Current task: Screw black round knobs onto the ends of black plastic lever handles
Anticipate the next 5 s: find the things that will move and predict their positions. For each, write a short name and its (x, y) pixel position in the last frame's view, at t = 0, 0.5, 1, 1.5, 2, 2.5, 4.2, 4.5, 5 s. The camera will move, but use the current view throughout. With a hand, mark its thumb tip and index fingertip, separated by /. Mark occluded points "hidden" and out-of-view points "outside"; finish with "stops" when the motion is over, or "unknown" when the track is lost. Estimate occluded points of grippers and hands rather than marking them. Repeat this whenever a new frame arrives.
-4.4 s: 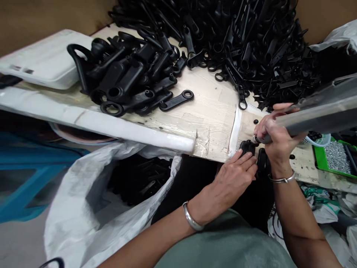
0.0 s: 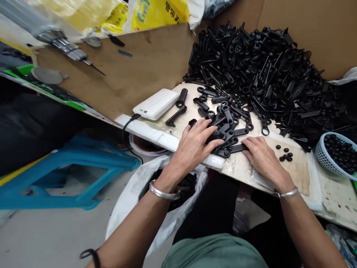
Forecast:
black plastic lever handle: (238, 148) (295, 182) (314, 189) (320, 191) (322, 200) (322, 184) (335, 200) stops
black plastic lever handle: hidden (235, 144) (274, 171) (311, 197) (311, 203) (313, 192) (319, 188) stops
black plastic lever handle: hidden hidden hidden (233, 149) (233, 149) (237, 147) (303, 185) (302, 187) (306, 184)
black plastic lever handle: hidden hidden hidden (239, 134) (239, 134) (239, 134) (246, 148) (275, 172) (279, 180)
left hand: (220, 138)/(218, 127) (225, 154)/(228, 158) (274, 151)/(263, 154) (300, 174)/(297, 177) (312, 180)/(307, 181) (235, 146)/(235, 148) (254, 134)/(252, 139) (275, 153)/(274, 159) (268, 160)/(266, 160)
right hand: (245, 150)/(240, 146) (296, 189)/(300, 184) (309, 191)/(313, 190) (315, 197)/(315, 191) (320, 204)/(318, 196) (310, 191)/(310, 183) (307, 173)/(292, 166) (297, 168)/(286, 167) (304, 174)/(298, 172)

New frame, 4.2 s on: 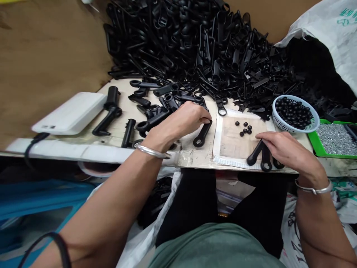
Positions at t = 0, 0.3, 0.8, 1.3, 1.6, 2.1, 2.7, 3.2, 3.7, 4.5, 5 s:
black plastic lever handle: (202, 134) (231, 148) (241, 155) stops
black plastic lever handle: hidden hidden (227, 142) (230, 142) (230, 152) stops
black plastic lever handle: hidden (160, 137) (160, 137) (160, 137) (160, 137) (182, 145) (213, 158) (209, 154) (215, 146) (222, 145) (223, 150)
left hand: (207, 117)/(209, 122) (228, 129)/(230, 136) (225, 139)/(225, 140) (226, 146)/(226, 146) (232, 146)/(232, 141) (165, 138)/(179, 139) (207, 145)/(204, 139) (209, 149)/(205, 132) (215, 137)/(220, 129) (216, 141)/(218, 131) (219, 145)/(220, 135)
right hand: (264, 140)/(253, 138) (257, 138)/(250, 141) (261, 142)/(257, 141) (243, 168)/(241, 160) (243, 169)/(242, 159) (243, 169)/(242, 160) (231, 169)/(228, 153) (211, 170)/(212, 158) (219, 165)/(219, 154) (260, 137)/(255, 134) (250, 126)/(247, 129)

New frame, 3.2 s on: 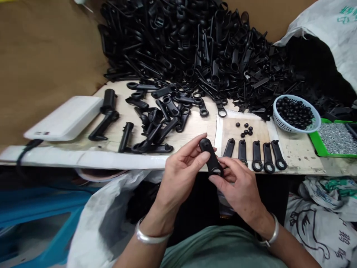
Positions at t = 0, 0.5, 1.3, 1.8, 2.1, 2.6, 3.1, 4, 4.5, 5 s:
black plastic lever handle: (211, 157) (216, 148) (224, 147) (224, 152) (224, 152) (223, 153) stops
black round knob: (250, 128) (250, 128) (250, 128) (251, 128) (250, 129) (278, 134) (289, 138) (275, 142) (274, 143) hidden
left hand: (211, 152)/(206, 134) (216, 139)/(220, 131) (217, 143)/(219, 133) (221, 147)/(221, 137) (221, 146)/(222, 137) (238, 149)/(239, 144) (286, 174)/(293, 161) (285, 175)/(290, 160) (285, 175)/(290, 162) (286, 172)/(285, 164)
right hand: (213, 173)/(214, 161) (221, 168)/(220, 156) (262, 138)/(257, 135) (251, 127)/(248, 130) (251, 127)/(248, 131) (278, 137)/(273, 130) (286, 140)/(281, 134) (283, 145)/(275, 147) (276, 144)/(270, 147) (277, 141)/(272, 139)

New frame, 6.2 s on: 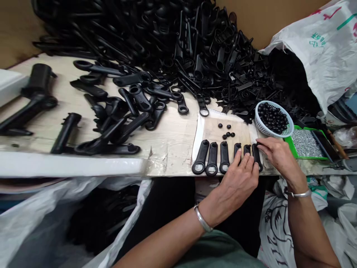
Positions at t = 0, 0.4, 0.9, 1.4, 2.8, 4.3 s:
black round knob: (233, 135) (233, 135) (234, 135) (255, 140) hidden hidden
black round knob: (229, 127) (229, 127) (229, 127) (229, 127) (229, 127) (237, 143)
left hand: (254, 173)/(257, 162) (253, 176)/(258, 164) (254, 173)/(256, 162) (253, 172)/(258, 162) (255, 174)/(257, 162) (240, 174)/(245, 160)
right hand: (259, 145)/(255, 142) (259, 144)/(255, 139) (235, 135)/(231, 134) (256, 140)/(251, 136) (236, 129)/(234, 127) (244, 146)/(239, 148)

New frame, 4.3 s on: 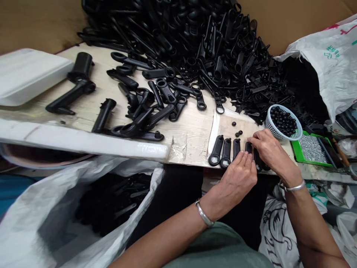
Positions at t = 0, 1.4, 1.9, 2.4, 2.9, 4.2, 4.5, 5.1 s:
black plastic lever handle: (226, 153) (226, 153) (226, 153) (226, 153) (226, 153) (223, 145) stops
black round knob: (237, 135) (237, 135) (237, 135) (237, 135) (237, 135) (232, 138) (227, 140) (231, 139)
left hand: (250, 170)/(255, 157) (242, 167)/(244, 156) (241, 168)/(244, 157) (241, 169)/(244, 157) (240, 170)/(244, 158) (231, 166)/(234, 157) stops
right hand: (254, 144)/(249, 146) (245, 139)/(243, 138) (241, 140)/(239, 137) (240, 140)/(236, 139) (245, 131)/(241, 131) (231, 139)/(228, 137) (230, 140)/(226, 141) (230, 138)/(227, 138)

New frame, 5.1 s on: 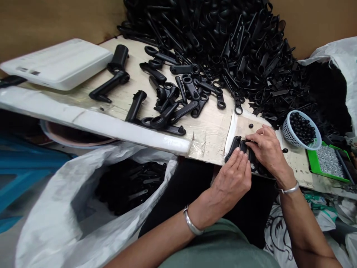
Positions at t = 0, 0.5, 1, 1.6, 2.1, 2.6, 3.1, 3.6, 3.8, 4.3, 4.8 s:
black plastic lever handle: (243, 147) (243, 147) (243, 147) (243, 147) (243, 147) (243, 147) (243, 147) (244, 147) (243, 147) (242, 156) (242, 156)
left hand: (245, 169)/(249, 160) (244, 169)/(249, 160) (245, 168)/(249, 159) (245, 169)/(249, 159) (244, 169)/(249, 160) (244, 170)/(249, 159) (244, 169)/(249, 160) (245, 169)/(249, 160) (244, 169)/(249, 160) (244, 170)/(250, 160) (233, 166)/(237, 156)
right hand: (247, 140)/(243, 140) (249, 141)/(246, 138) (248, 141)/(249, 140) (249, 143)/(245, 141) (251, 145)/(249, 138) (248, 141)/(247, 139) (249, 142)/(246, 142) (248, 141)/(242, 139) (248, 142)/(242, 140) (256, 127)/(249, 125) (255, 131)/(251, 125)

